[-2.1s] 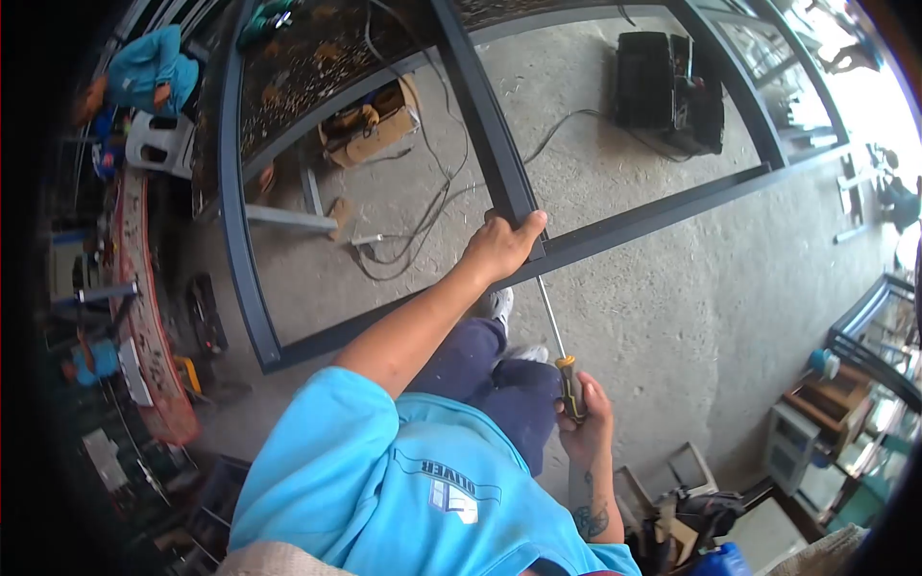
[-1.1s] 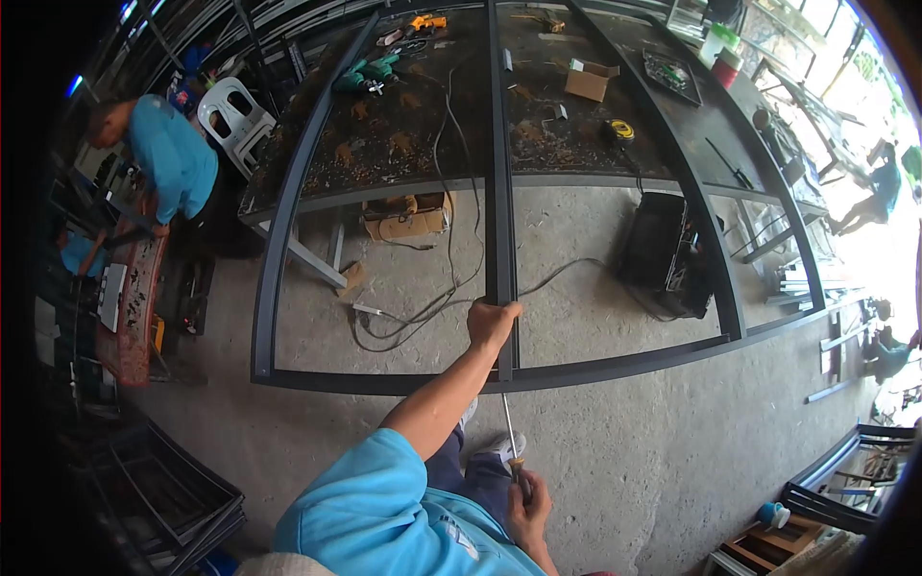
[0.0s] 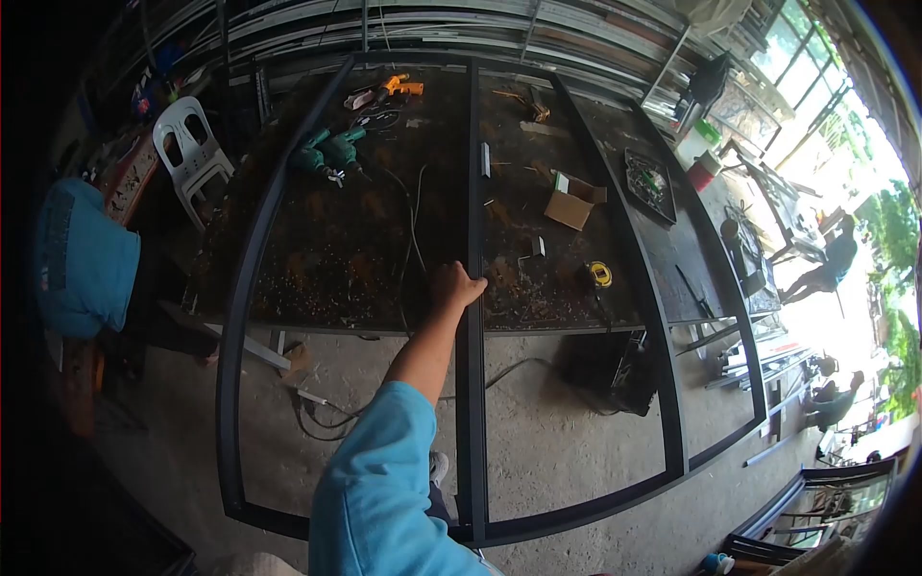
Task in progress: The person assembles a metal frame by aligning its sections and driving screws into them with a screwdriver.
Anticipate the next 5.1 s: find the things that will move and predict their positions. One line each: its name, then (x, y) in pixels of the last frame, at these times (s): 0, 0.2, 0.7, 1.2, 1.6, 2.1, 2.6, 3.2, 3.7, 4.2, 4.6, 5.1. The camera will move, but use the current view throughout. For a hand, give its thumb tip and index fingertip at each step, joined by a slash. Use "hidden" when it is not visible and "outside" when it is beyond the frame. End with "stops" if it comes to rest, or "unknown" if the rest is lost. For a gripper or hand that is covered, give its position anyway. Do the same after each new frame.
left hand: (484, 282)/(460, 270) (474, 279)/(461, 269) (463, 275)/(449, 267) (461, 276)/(442, 263) (448, 424)/(417, 405) (482, 505)/(443, 490) (474, 511)/(443, 496) (473, 508)/(448, 500) (475, 511)/(446, 500) (474, 513)/(455, 508) (478, 511)/(449, 504) (471, 508)/(443, 502)
right hand: (501, 524)/(507, 510) (502, 515)/(507, 501) (523, 498)/(527, 484) (528, 499)/(530, 484) outside/(508, 574) outside outside outside outside outside outside outside

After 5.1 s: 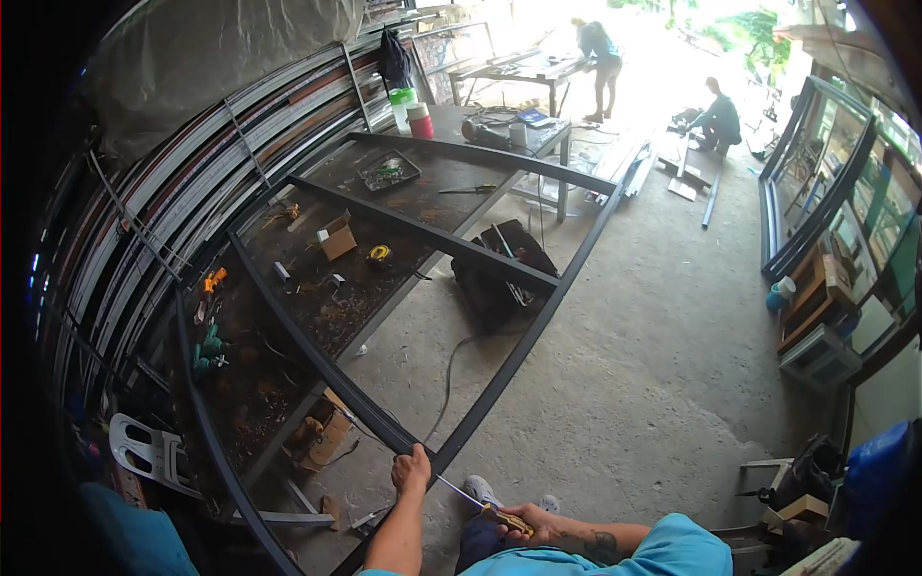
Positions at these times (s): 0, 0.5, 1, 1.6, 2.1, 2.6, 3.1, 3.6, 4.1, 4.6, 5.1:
right hand: (499, 511)/(486, 514) (497, 510)/(492, 515) (500, 508)/(500, 502) (499, 513)/(492, 505) (499, 508)/(498, 500) (496, 512)/(489, 502) (497, 507)/(484, 513) (497, 509)/(485, 510) (494, 508)/(486, 502) stops

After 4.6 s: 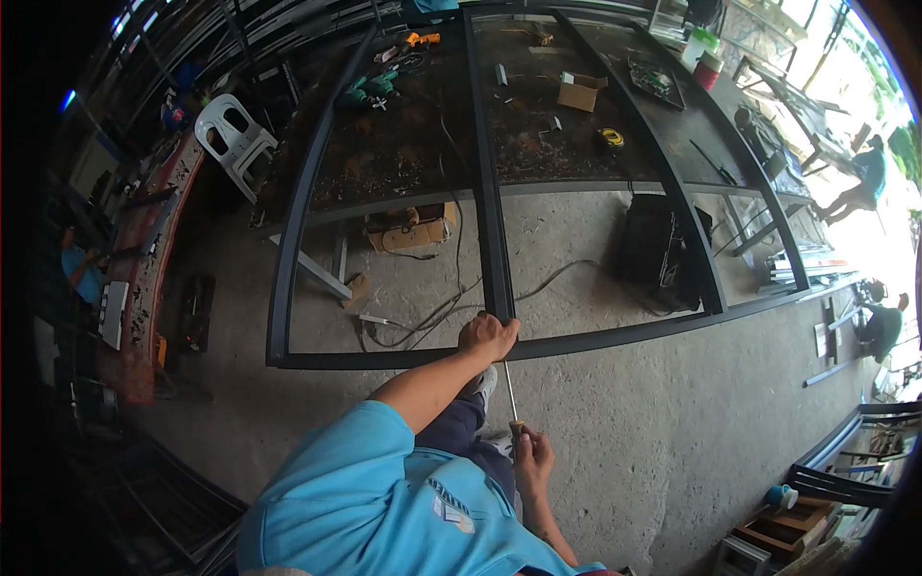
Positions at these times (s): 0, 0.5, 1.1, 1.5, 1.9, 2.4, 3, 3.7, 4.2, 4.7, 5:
yellow and black screwdriver: (514, 418) (513, 418) (512, 419) (516, 421) (513, 418) (511, 418) (577, 471) (626, 506) (767, 428) (801, 220) (717, 177)
left hand: (510, 323)/(487, 325) (512, 320)/(487, 326) (512, 321)/(486, 325) (513, 321)/(487, 326) (513, 321)/(488, 325) (515, 329)/(490, 326) (508, 350)/(500, 340) (514, 348)/(496, 332) (517, 349)/(486, 333) (661, 220)/(633, 197) (703, 169)/(696, 177)
right hand: (527, 436)/(526, 428) (518, 438)/(525, 432) (512, 437)/(518, 427) (528, 431)/(514, 431) (515, 437)/(521, 429) (522, 433)/(514, 427) (566, 523)/(561, 526) (627, 510)/(621, 511) (764, 433)/(758, 435) (796, 231)/(797, 228) (742, 190)/(732, 178)

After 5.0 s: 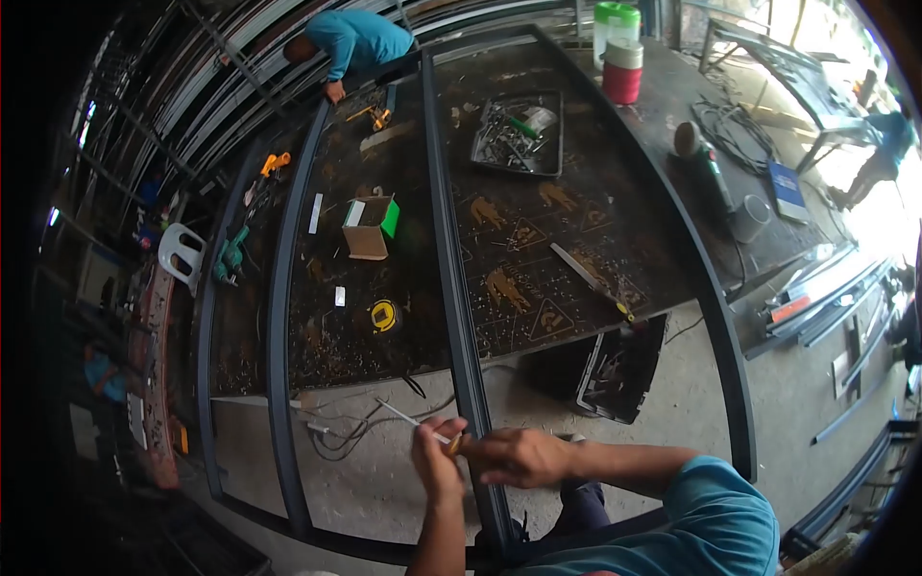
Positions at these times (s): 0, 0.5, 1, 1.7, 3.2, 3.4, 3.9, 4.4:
yellow and black screwdriver: (447, 441) (396, 496) (402, 491) (402, 462) outside outside (276, 571) outside
left hand: (417, 431)/(434, 422) (402, 493)/(415, 495) (408, 488)/(422, 491) (408, 448)/(421, 451) outside outside (261, 538)/(264, 537) (287, 571)/(287, 572)
right hand: (497, 465)/(483, 439) (544, 160)/(542, 162) (544, 157)/(544, 161) (506, 311)/(502, 307) outside outside outside outside

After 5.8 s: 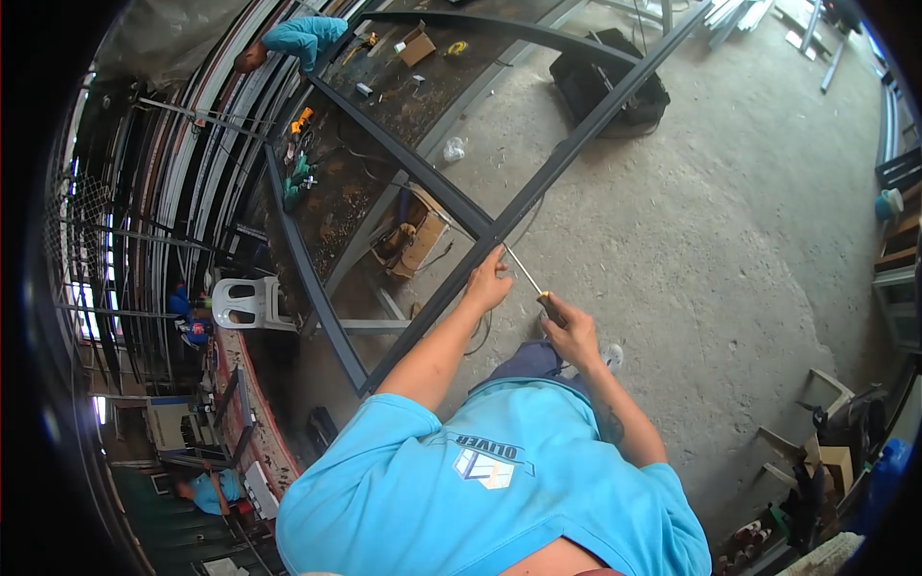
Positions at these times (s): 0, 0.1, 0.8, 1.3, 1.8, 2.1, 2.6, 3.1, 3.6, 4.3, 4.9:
yellow and black screwdriver: (539, 291) (535, 288) (550, 293) (545, 292) (546, 288) (545, 287) (547, 284) (558, 292) (549, 290) stops
small metal screw: hidden hidden (514, 245) (521, 248) (521, 244) (519, 243) (521, 242) (539, 247) (533, 248) stops
left hand: (508, 281)/(500, 247) (505, 278)/(497, 244) (477, 213)/(475, 227) (488, 217)/(497, 228) (490, 216)/(501, 233) (487, 213)/(499, 231) (490, 213)/(500, 229) (488, 213)/(496, 229) stops
right hand: (546, 323)/(551, 296) (544, 319)/(549, 293) (559, 323)/(562, 299) (553, 320)/(553, 299) (554, 314)/(553, 295) (555, 313)/(553, 293) (557, 311)/(556, 291) (566, 317)/(568, 296) (559, 316)/(559, 295) stops

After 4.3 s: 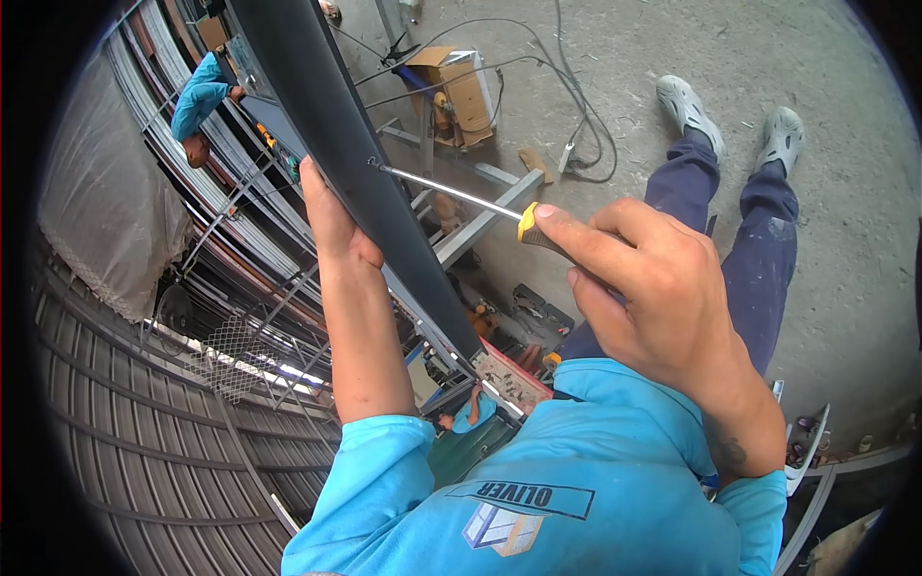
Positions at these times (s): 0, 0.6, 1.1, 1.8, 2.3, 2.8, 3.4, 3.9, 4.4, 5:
yellow and black screwdriver: (520, 217) (521, 217) (526, 225) (529, 227) (510, 243) (470, 245) (487, 253) (457, 294) (435, 301) (436, 307)
small metal screw: (375, 164) (374, 166) (377, 172) (382, 175) (354, 181) hidden hidden hidden hidden hidden
left hand: (317, 146)/(366, 145) (317, 149)/(367, 146) (316, 152)/(367, 149) (321, 157)/(372, 151) (321, 152)/(364, 149) (315, 156)/(374, 153) (290, 198)/(351, 194) (298, 191)/(357, 193) (297, 194)/(358, 193) (303, 189)/(364, 189)
right hand: (596, 270)/(556, 224) (597, 270)/(553, 214) (596, 275)/(557, 230) (601, 276)/(563, 231) (594, 312)/(604, 231) (558, 337)/(592, 234) (555, 321)/(563, 245) (476, 345)/(511, 299) (475, 358)/(470, 303) (461, 374)/(510, 324)

